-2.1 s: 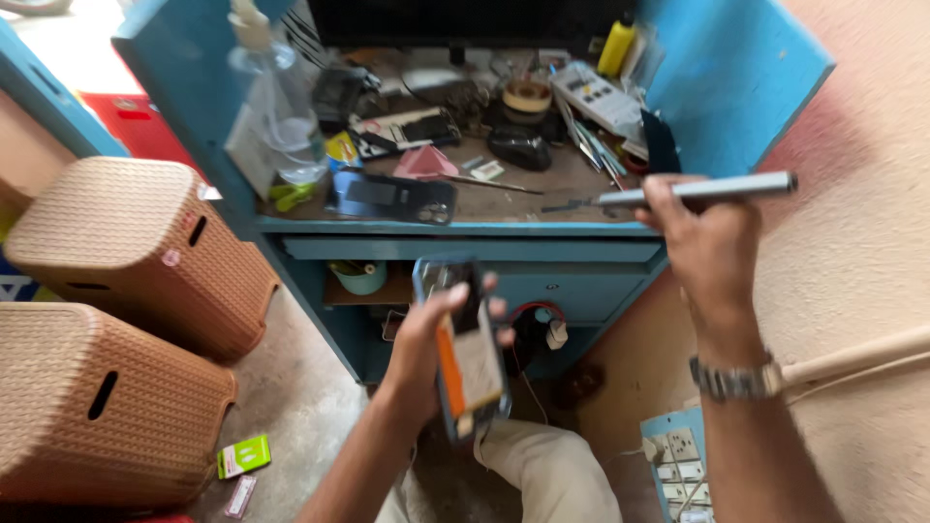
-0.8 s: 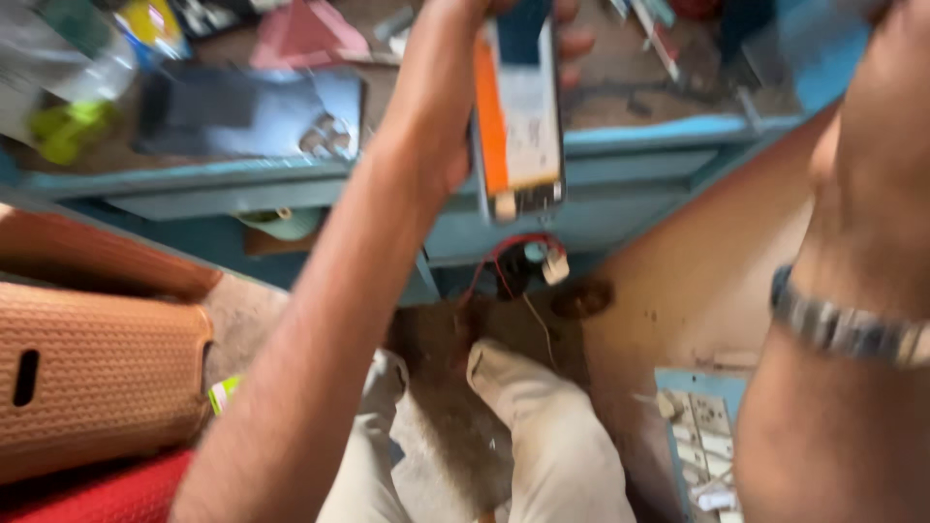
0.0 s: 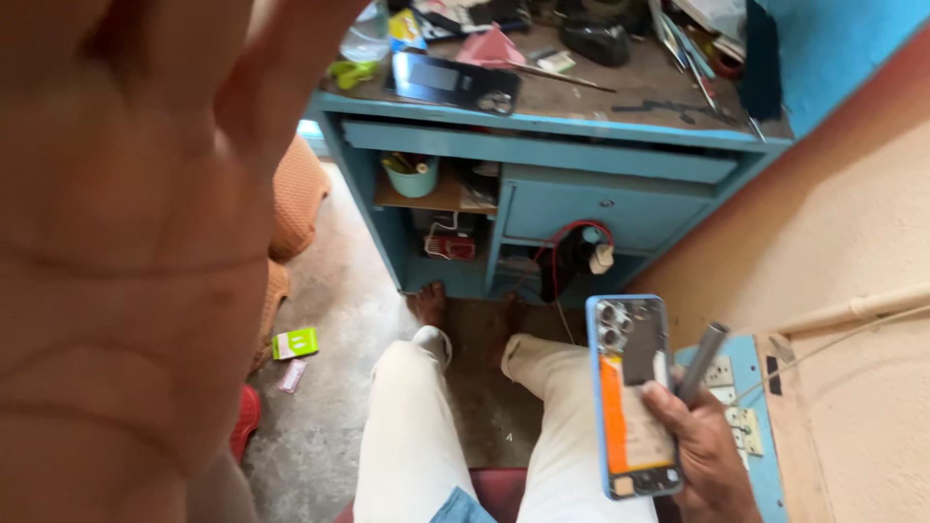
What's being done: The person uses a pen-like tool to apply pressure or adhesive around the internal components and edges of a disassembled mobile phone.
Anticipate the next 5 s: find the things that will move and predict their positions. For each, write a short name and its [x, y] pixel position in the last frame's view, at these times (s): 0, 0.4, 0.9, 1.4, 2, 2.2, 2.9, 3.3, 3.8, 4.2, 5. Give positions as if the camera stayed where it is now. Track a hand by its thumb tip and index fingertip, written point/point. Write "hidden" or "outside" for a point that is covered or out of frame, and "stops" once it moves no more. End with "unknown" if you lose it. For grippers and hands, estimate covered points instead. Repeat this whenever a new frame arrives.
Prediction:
opened smartphone with orange battery strip: [635, 395] [647, 401] [668, 423] [635, 427] [527, 420] [511, 418] [503, 417] [505, 431] stops
silver pen-like electric screwdriver: [689, 385] [706, 391] [730, 417] [696, 419] [603, 432] [667, 438] [642, 456] [638, 443] [628, 436] [619, 434] [619, 434]
right hand: [652, 390]/[639, 376] [665, 393]/[652, 382] [684, 422]/[675, 405] [653, 429]/[647, 412] [574, 413]/[565, 412] [661, 393]/[627, 399] [612, 430]/[608, 410] [604, 415]/[606, 399] [590, 410]/[593, 402] [581, 411]/[585, 401] [579, 412]/[581, 401]

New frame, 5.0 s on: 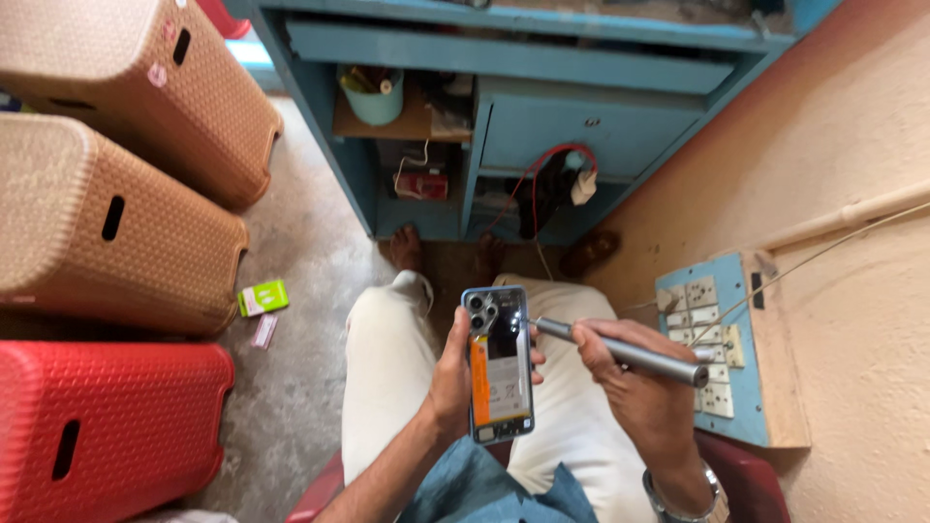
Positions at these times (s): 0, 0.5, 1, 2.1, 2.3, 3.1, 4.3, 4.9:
opened smartphone with orange battery strip: [498, 365] [498, 360] [493, 326] [587, 1] outside [515, 329] [519, 356] [515, 354]
silver pen-like electric screwdriver: [619, 350] [632, 347] [728, 280] outside outside [636, 354] stops
left hand: [454, 308]/[530, 328] [450, 306]/[527, 315] [482, 290]/[528, 279] outside outside [468, 270]/[538, 274] [484, 303]/[555, 323] [480, 303]/[546, 324]
right hand: [579, 331]/[580, 321] [594, 324]/[592, 315] [704, 258]/[690, 260] outside outside [609, 334]/[600, 325] stops

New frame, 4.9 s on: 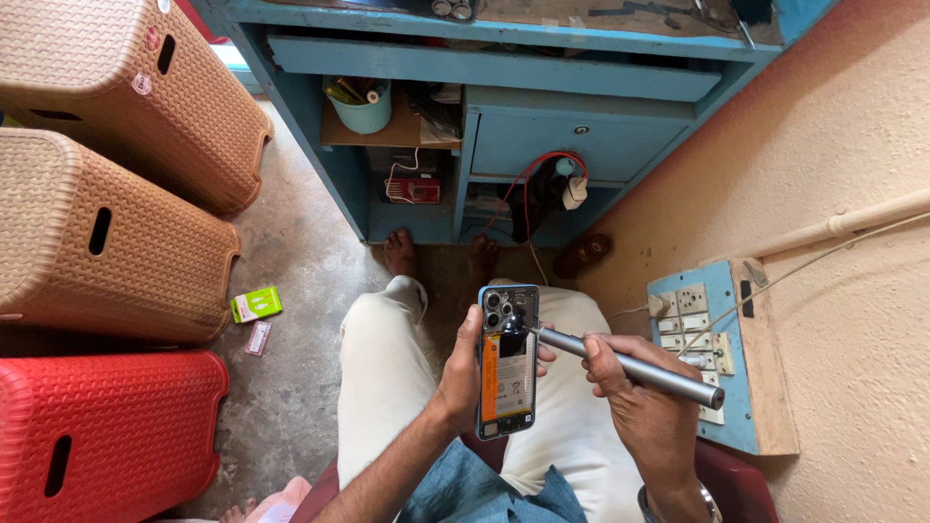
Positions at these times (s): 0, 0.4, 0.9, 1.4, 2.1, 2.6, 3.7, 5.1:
opened smartphone with orange battery strip: [507, 362] [506, 360] [497, 345] outside outside [506, 302] [511, 346] [509, 362]
silver pen-like electric screwdriver: [628, 365] [625, 363] [672, 348] outside outside [642, 314] [604, 362] [599, 358]
left hand: [472, 311]/[538, 330] [466, 305]/[538, 321] [451, 289]/[524, 289] outside outside [459, 236]/[535, 246] [477, 303]/[529, 298] [467, 311]/[534, 315]
right hand: [592, 343]/[589, 338] [591, 343]/[588, 335] [642, 317]/[634, 309] outside outside [627, 300]/[610, 285] [580, 352]/[576, 344] [557, 342]/[554, 328]

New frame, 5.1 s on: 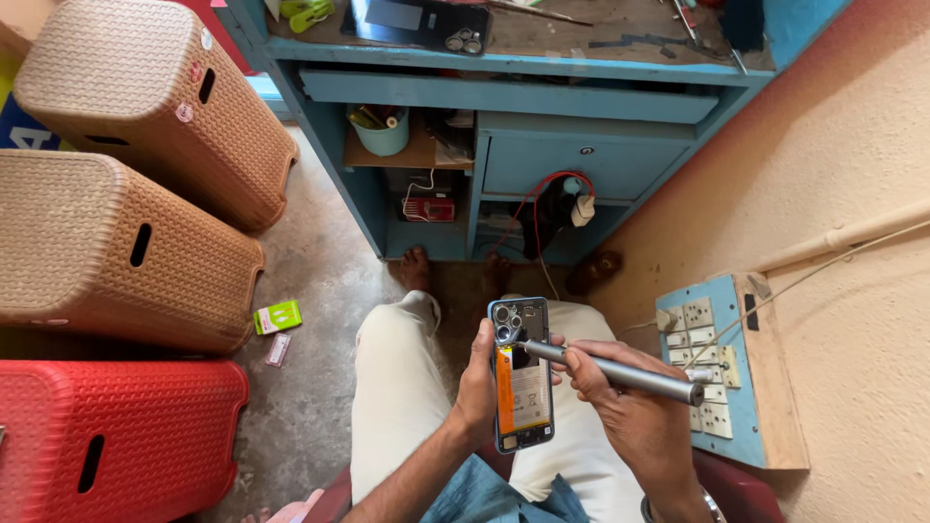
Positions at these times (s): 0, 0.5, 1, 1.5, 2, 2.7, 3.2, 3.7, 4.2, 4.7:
opened smartphone with orange battery strip: [522, 373] [524, 370] [516, 327] [559, 50] [584, 34] [528, 280] [526, 373] stops
silver pen-like electric screwdriver: [610, 370] [627, 368] [704, 298] outside outside [693, 263] [657, 346] [645, 354] [646, 344] [643, 345]
left hand: [481, 322]/[547, 328] [482, 316]/[550, 321] [467, 271]/[546, 283] outside/[578, 13] outside/[608, 4] [487, 213]/[572, 238] [487, 310]/[556, 313] [495, 319]/[559, 327] [496, 319]/[556, 323] [491, 319]/[554, 321]
right hand: [569, 354]/[565, 340] [593, 352]/[587, 340] [678, 278]/[665, 276] outside outside [664, 242]/[655, 243] [624, 324]/[622, 316] [610, 333]/[614, 322] [609, 324]/[610, 316] [606, 326]/[610, 314]

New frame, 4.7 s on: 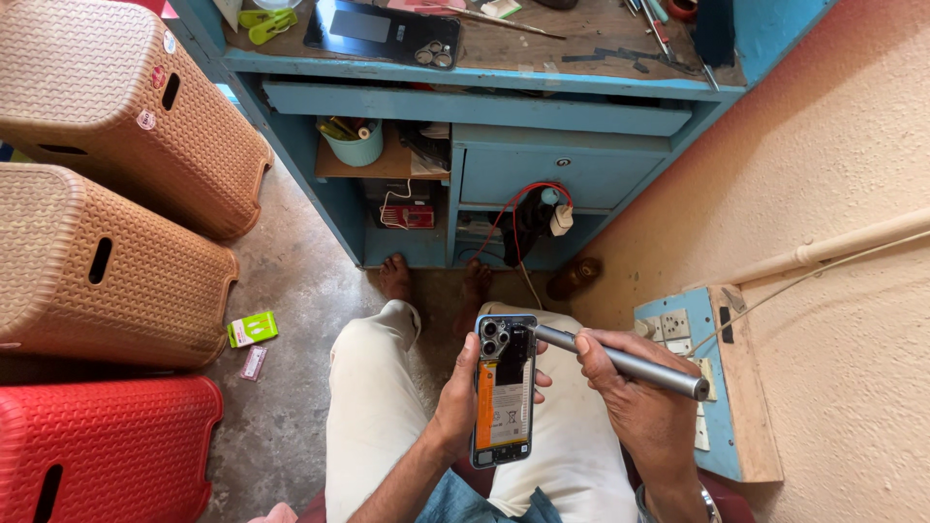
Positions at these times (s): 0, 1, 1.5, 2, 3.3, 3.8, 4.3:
opened smartphone with orange battery strip: [503, 391] [497, 204] [560, 47] [537, 29] [511, 388] stops
silver pen-like electric screwdriver: [619, 360] [788, 87] outside hidden [622, 360] [625, 366] [624, 368]
left hand: [467, 333]/[531, 334] [488, 146]/[535, 165] outside/[598, 9] outside [470, 323]/[522, 299] [473, 326]/[522, 301] [476, 329]/[521, 305]
right hand: [582, 341]/[586, 328] [749, 57]/[729, 98] outside unknown

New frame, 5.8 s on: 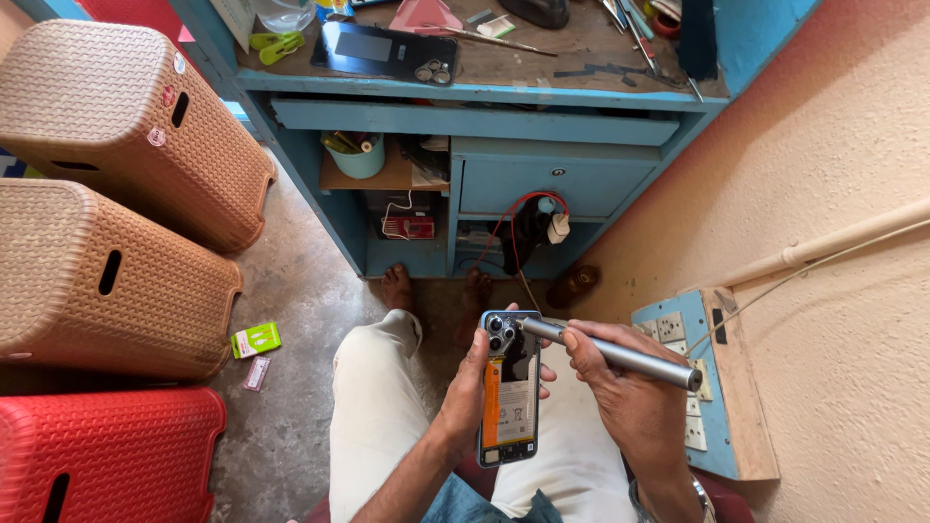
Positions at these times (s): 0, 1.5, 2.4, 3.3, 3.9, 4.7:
opened smartphone with orange battery strip: [510, 386] [554, 53] [495, 99] [518, 384] stops
silver pen-like electric screwdriver: [609, 352] [677, 3] [757, 17] [619, 360] [619, 362] [622, 354]
left hand: [474, 330]/[517, 306] [572, 10]/[579, 15] [472, 41]/[529, 64] [476, 323]/[546, 334] [482, 329]/[543, 335] [483, 327]/[548, 339]
right hand: [569, 338]/[572, 321] outside/[644, 3] [735, 8]/[717, 41] [584, 342]/[584, 326] stops

